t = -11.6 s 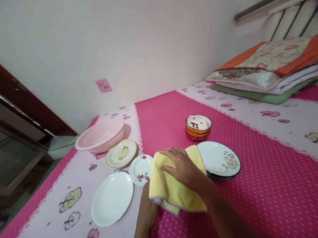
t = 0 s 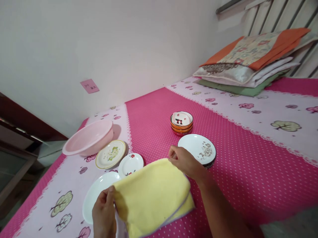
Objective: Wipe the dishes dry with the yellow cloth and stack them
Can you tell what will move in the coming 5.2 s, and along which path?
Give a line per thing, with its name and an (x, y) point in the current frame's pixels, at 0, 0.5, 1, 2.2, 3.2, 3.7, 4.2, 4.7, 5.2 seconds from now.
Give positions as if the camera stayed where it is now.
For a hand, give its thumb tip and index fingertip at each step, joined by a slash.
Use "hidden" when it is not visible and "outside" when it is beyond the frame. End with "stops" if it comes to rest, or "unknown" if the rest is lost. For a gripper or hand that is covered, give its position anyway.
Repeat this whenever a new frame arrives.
yellow cloth: (152, 196) (153, 197) (152, 195) (155, 206) (155, 208) (169, 172) (167, 173) (148, 153) (147, 168)
plain white plate: (99, 195) (99, 195) (99, 195) (99, 195) (53, 228) (103, 159) (122, 164) (126, 163) (137, 159)
left hand: (116, 185)/(115, 189) (125, 211)/(123, 222) (124, 206)/(123, 218) (105, 225)/(102, 227) (87, 217)/(83, 208) (117, 170)/(103, 156) (131, 170)/(124, 160) (131, 166)/(135, 158) (139, 165)/(142, 158)
right hand: (171, 158)/(171, 159) (173, 168)/(171, 167) (186, 183)/(183, 180) (181, 185)/(179, 174) (157, 186)/(157, 181) (164, 154)/(162, 149) (166, 142)/(166, 142) (143, 174)/(136, 166) (144, 172)/(135, 172)

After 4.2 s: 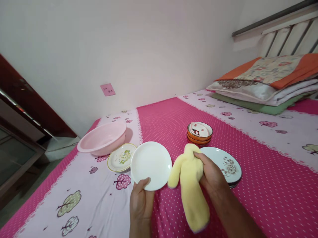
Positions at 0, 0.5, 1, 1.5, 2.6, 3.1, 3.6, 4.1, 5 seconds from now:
yellow cloth: (191, 184) (166, 159) (168, 175) (164, 177) (161, 186) (182, 188) (173, 190) (183, 161) (179, 198)
plain white plate: (151, 166) (153, 167) (162, 166) (157, 172) (168, 166) (159, 171) (157, 171) (163, 177) (163, 183)
left hand: (149, 175)/(139, 163) (147, 171)/(150, 163) (158, 171)/(160, 164) (146, 170)/(154, 162) (146, 172)/(160, 166) (144, 171)/(149, 163) (142, 171)/(151, 162) (156, 171)/(153, 166) (172, 182)/(175, 176)
right hand: (191, 149)/(189, 150) (161, 181)/(153, 172) (165, 179)/(155, 178) (159, 179)/(149, 169) (162, 177)/(153, 172) (177, 173)/(168, 166) (166, 179)/(162, 175) (185, 152)/(179, 143) (165, 185)/(160, 164)

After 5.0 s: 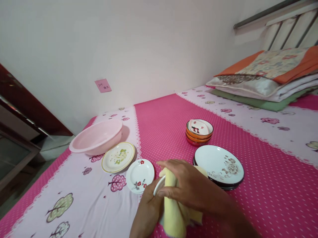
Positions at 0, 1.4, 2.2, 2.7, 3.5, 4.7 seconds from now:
yellow cloth: (176, 205) (176, 197) (161, 190) (185, 199) (171, 192) (171, 186)
plain white plate: (160, 186) (151, 185) (142, 173) (163, 204) (148, 184) (148, 179)
left hand: (170, 186)/(173, 179) (142, 177)/(140, 168) (132, 176)/(135, 167) (152, 182)/(155, 176) (132, 175)/(132, 170) (130, 173)/(133, 167)
right hand: (162, 190)/(157, 166) (164, 164)/(163, 167) (158, 160)/(154, 157) (168, 177)/(164, 177) (163, 166)/(157, 159) (162, 164)/(157, 159)

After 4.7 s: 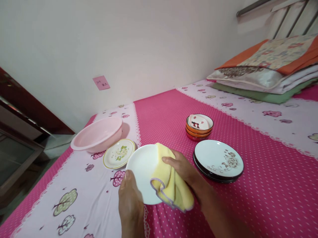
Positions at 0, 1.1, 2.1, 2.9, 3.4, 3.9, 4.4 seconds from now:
yellow cloth: (170, 180) (174, 169) (163, 190) (167, 172) (167, 197) (179, 172) (169, 160)
plain white plate: (148, 174) (151, 170) (154, 168) (157, 174) (150, 171) (148, 174) (167, 189)
left hand: (130, 169)/(134, 163) (128, 169)/(134, 160) (134, 170)/(145, 163) (139, 168)/(144, 160) (130, 170)/(140, 161) (126, 171)/(133, 162) (151, 168)/(155, 165)
right hand: (161, 159)/(156, 155) (173, 144)/(175, 144) (154, 185)/(146, 187) (165, 156)/(158, 150) (160, 195)/(150, 195) (179, 152)/(175, 151) (172, 155)/(167, 150)

